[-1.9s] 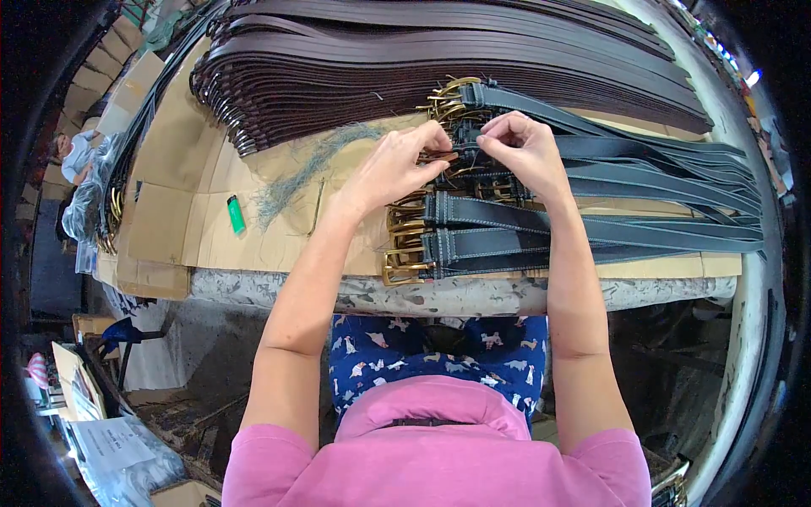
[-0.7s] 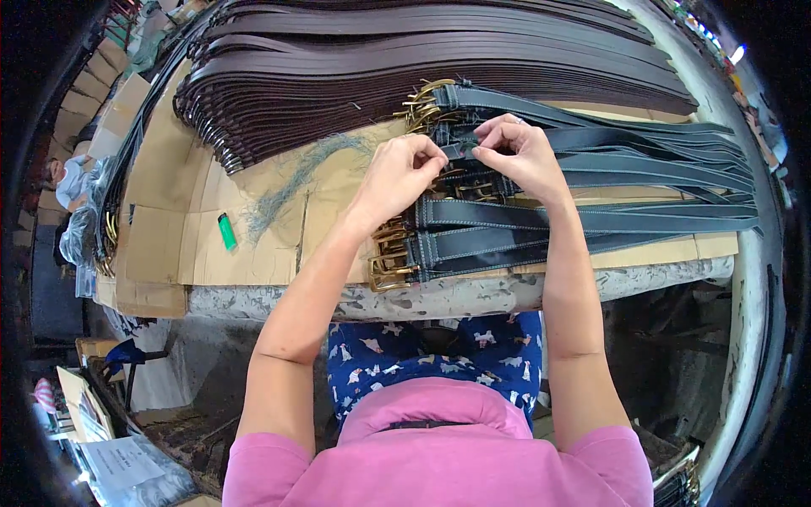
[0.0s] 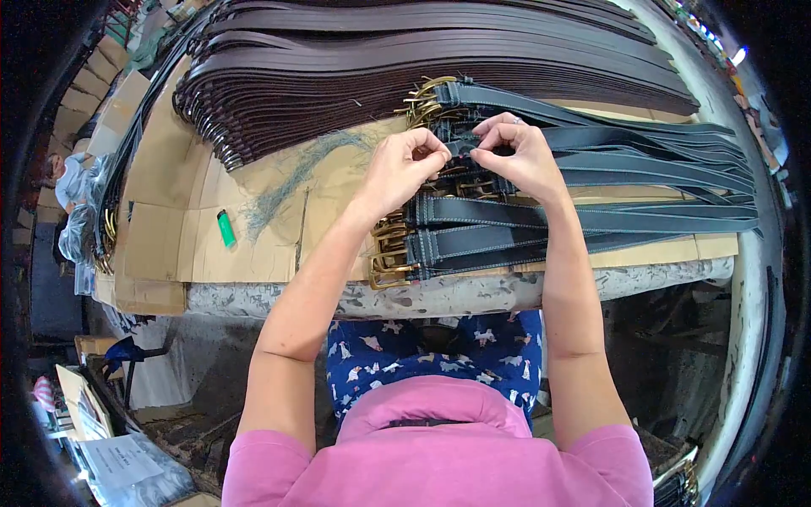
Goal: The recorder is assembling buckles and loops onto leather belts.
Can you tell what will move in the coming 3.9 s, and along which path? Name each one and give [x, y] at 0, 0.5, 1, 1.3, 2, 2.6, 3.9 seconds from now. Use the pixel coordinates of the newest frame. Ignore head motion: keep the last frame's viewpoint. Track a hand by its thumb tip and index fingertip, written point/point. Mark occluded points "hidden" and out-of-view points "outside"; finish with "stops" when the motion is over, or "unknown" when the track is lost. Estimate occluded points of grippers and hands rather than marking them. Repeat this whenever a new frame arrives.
dark gray stitched leather belt with brass buckle: [570, 137] [569, 135] [571, 136] [567, 137] [573, 141] [572, 102] [577, 4]
left hand: [446, 156]/[443, 160] [396, 122]/[394, 125] [378, 129]/[375, 119] [393, 133]/[389, 126] [442, 171]/[434, 144] [385, 148]/[381, 125] [343, 189]/[362, 137]
right hand: [475, 155]/[482, 153] [485, 149]/[494, 151] [483, 151]/[491, 154] [481, 149]/[487, 151] [507, 142]/[505, 144] [653, 98]/[652, 103] unknown

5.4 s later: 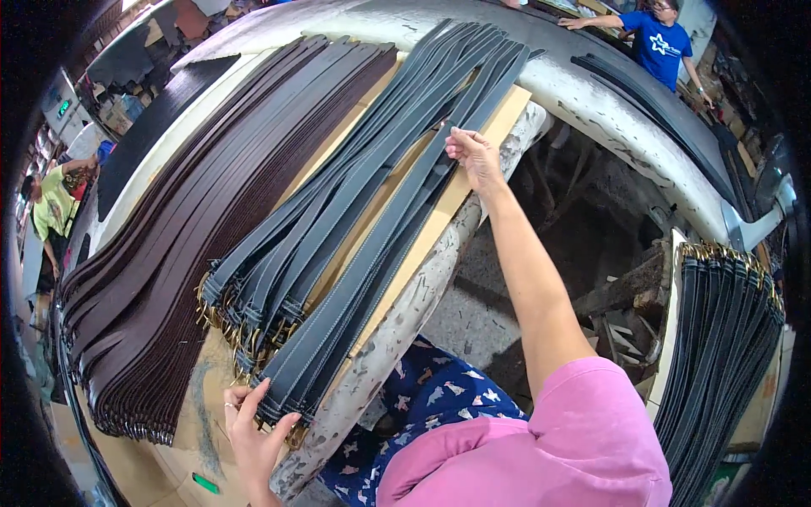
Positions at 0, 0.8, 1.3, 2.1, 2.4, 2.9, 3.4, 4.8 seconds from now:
dark gray stitched leather belt with brass buckle: [390, 228] [360, 280] stops
dark gray stitched leather belt with brass buckle: [340, 203] [340, 203] [340, 203] [292, 234] [289, 237] [289, 239] [289, 240] [301, 227]
left hand: [295, 421]/[263, 386] [233, 398]/[225, 387] [252, 347]/[243, 339] [258, 327]/[257, 322] [258, 326]/[255, 325] [259, 326]/[255, 324] [256, 327]/[252, 325] [248, 312]/[245, 309]
right hand: [459, 127]/[457, 133] [472, 225]/[471, 222] [472, 226]/[475, 222] [261, 301]/[265, 292] [267, 308]/[271, 298] [269, 308]/[272, 298] [269, 307]/[272, 296] [264, 290]/[270, 282]

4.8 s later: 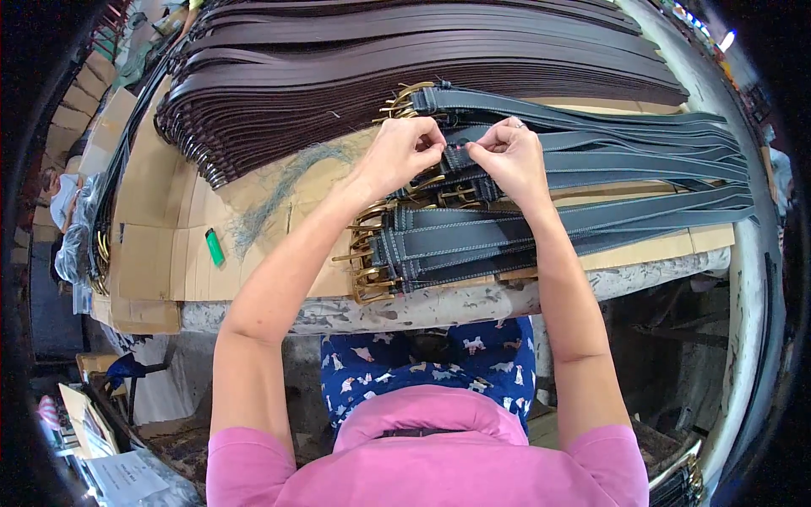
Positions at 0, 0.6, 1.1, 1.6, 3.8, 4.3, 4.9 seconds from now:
left hand: [444, 150]/[438, 144] [444, 148]/[438, 144] [377, 143]/[374, 136] [451, 158]/[452, 151] [451, 161]/[450, 155] unknown
right hand: [472, 148]/[481, 148] [473, 149]/[482, 148] [478, 142]/[486, 144] [486, 146]/[494, 150] [481, 162]/[490, 163] stops

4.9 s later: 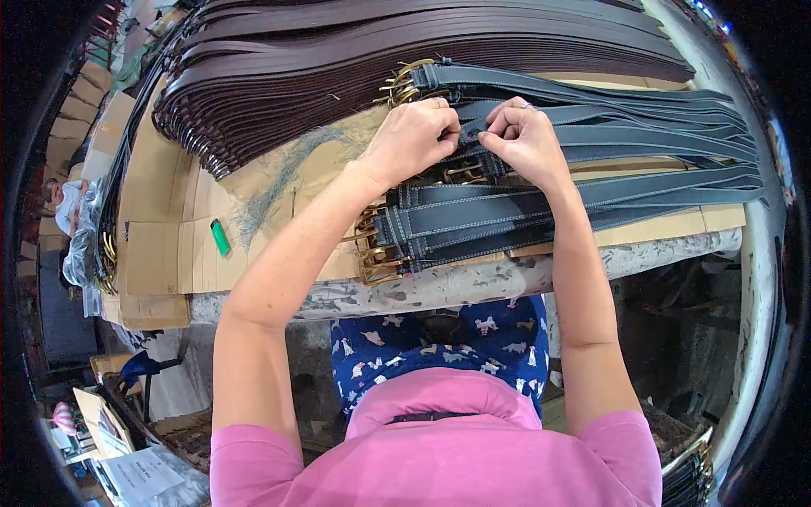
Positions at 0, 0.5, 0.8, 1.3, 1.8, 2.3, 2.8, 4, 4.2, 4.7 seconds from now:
dark gray stitched leather belt with brass buckle: [566, 114] [565, 115] [565, 115] [567, 114] [562, 114] [560, 114] [563, 114] [586, 118] [587, 117] [573, 116]
left hand: [454, 138]/[451, 130] [432, 128]/[429, 124] [431, 135]/[429, 132] [435, 133]/[434, 134] [433, 127]/[433, 128] [437, 127]/[435, 128] [436, 126]/[435, 127] [448, 158]/[456, 147] [448, 169]/[457, 161] [434, 164]/[428, 153]
right hand: [485, 138]/[495, 138] [486, 137]/[496, 139] [486, 140]/[496, 139] [489, 134]/[497, 137] [467, 120]/[478, 121] [461, 124]/[476, 119] [463, 123]/[476, 121] [509, 103]/[510, 109] [506, 106]/[508, 113] [483, 141]/[495, 140]

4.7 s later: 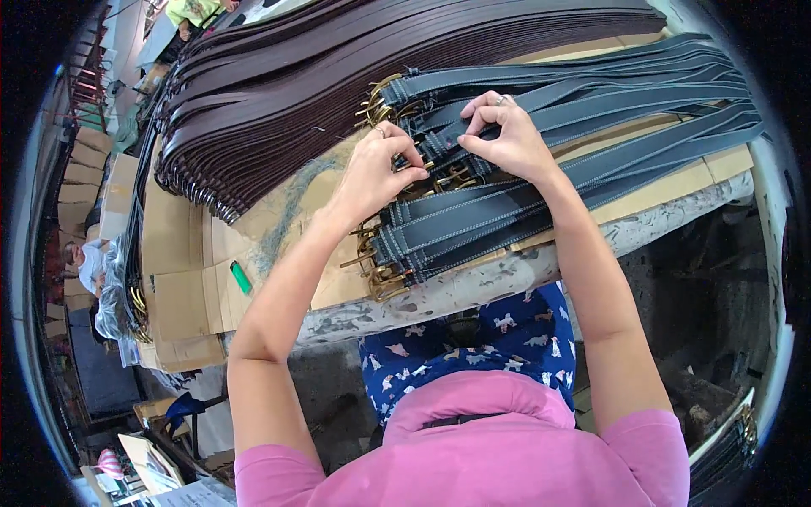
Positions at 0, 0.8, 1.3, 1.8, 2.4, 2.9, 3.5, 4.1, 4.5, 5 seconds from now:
dark gray stitched leather belt with brass buckle: [547, 95] [544, 97] [543, 97] [543, 98] [542, 97] [541, 97] [555, 82] [546, 102] [541, 105] [531, 109]
left hand: [423, 175]/[415, 165] [426, 177]/[416, 166] [426, 177]/[416, 167] [425, 177]/[417, 167] [427, 176]/[417, 166] [427, 178]/[415, 167] [405, 117]/[408, 123] [393, 166]/[393, 160] [417, 160]/[412, 151] [399, 151]/[394, 154]
right hand: [466, 142]/[478, 138] [466, 145]/[479, 142] [466, 145]/[477, 141] [467, 145]/[478, 141] [467, 143]/[478, 139] [466, 143]/[477, 138] [496, 97]/[505, 98] [435, 114]/[441, 121] [433, 119]/[440, 126] [422, 147]/[435, 144]

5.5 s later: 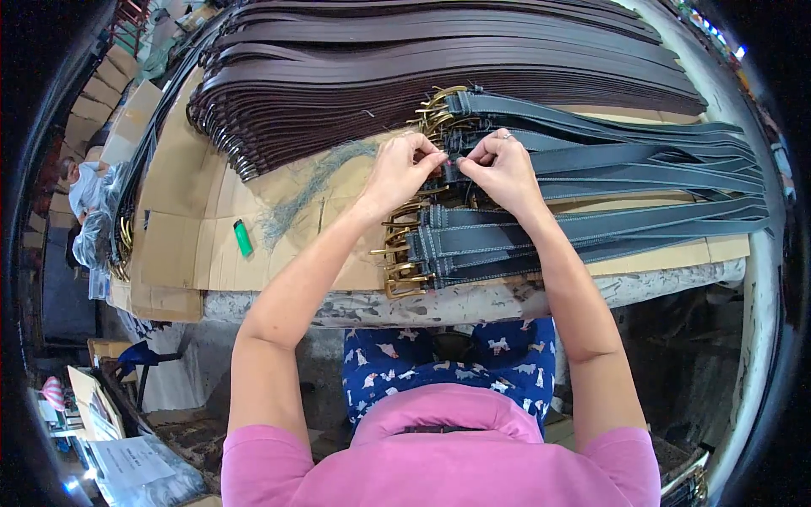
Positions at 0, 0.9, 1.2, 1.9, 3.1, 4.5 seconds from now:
left hand: [440, 155]/[432, 158] [457, 159]/[453, 155] [454, 158]/[447, 157] [456, 156]/[447, 157] [444, 171]/[439, 169] [452, 175]/[443, 173]
right hand: [461, 163]/[474, 162] [489, 145]/[494, 152] [483, 153]/[491, 156] [474, 164]/[482, 163] [468, 180]/[477, 175] [482, 178]/[489, 177]

